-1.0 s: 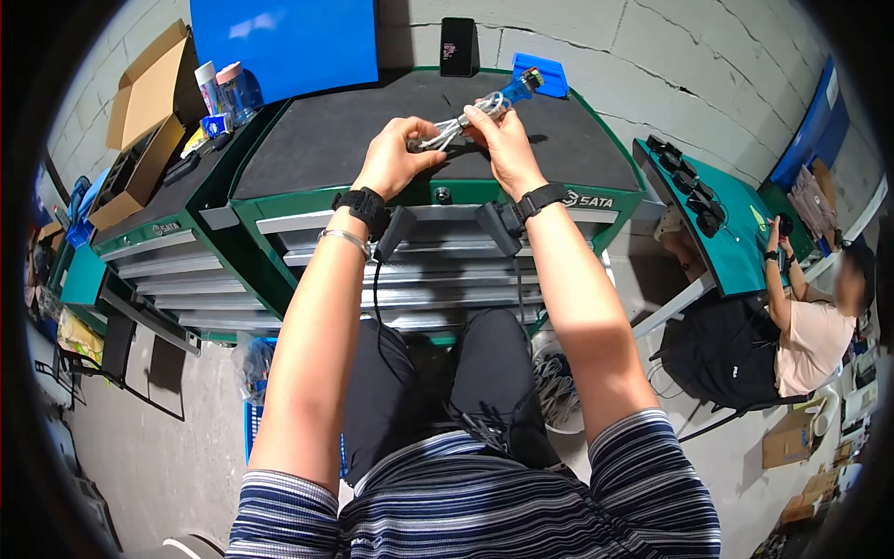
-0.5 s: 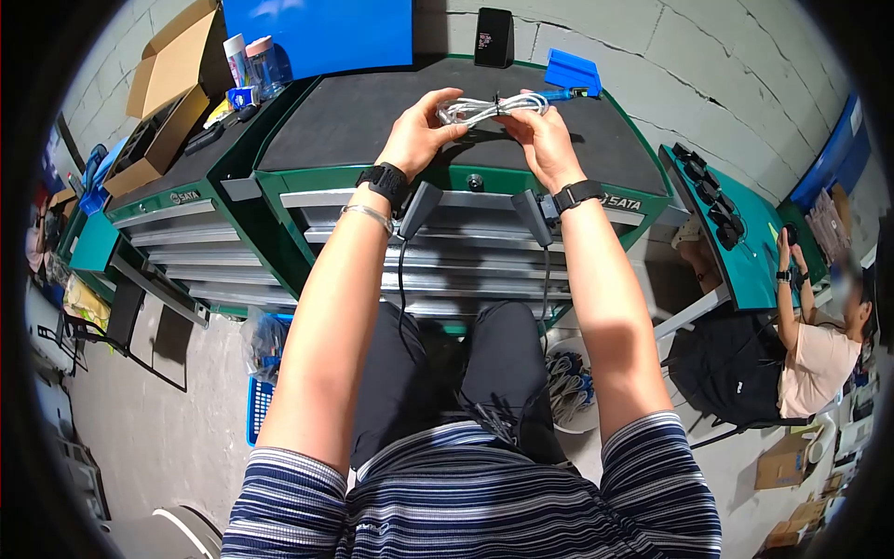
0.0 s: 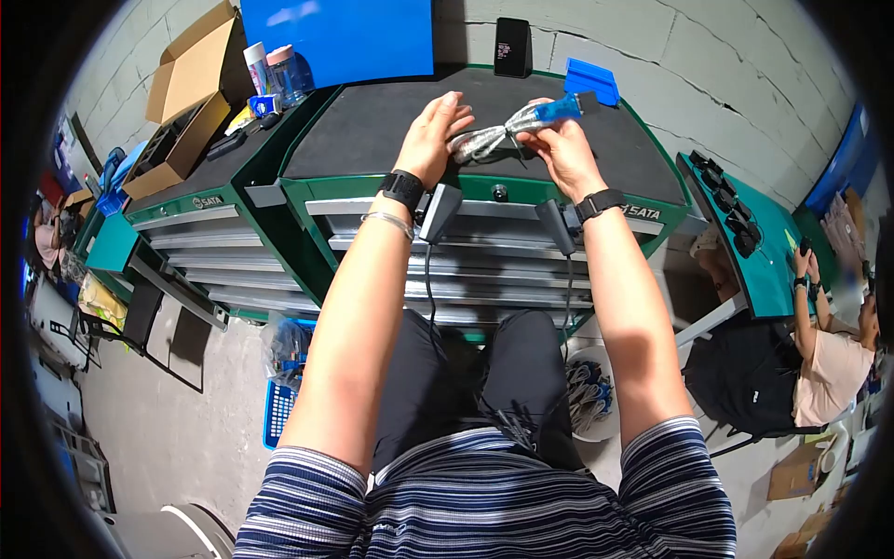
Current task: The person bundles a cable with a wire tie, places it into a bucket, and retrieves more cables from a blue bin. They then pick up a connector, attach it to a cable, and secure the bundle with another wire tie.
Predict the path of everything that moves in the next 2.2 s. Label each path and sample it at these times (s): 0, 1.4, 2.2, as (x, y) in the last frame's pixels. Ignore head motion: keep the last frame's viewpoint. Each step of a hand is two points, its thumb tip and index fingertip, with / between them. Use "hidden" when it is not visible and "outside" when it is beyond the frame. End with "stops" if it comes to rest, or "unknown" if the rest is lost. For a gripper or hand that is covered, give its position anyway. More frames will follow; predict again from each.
bundled grey cable with blue connector: (508, 130) (523, 120) (520, 114)
left hand: (457, 100)/(465, 99) (494, 132)/(488, 107) (473, 125)/(478, 113)
right hand: (533, 123)/(530, 113) (545, 103)/(539, 110) (556, 105)/(544, 111)

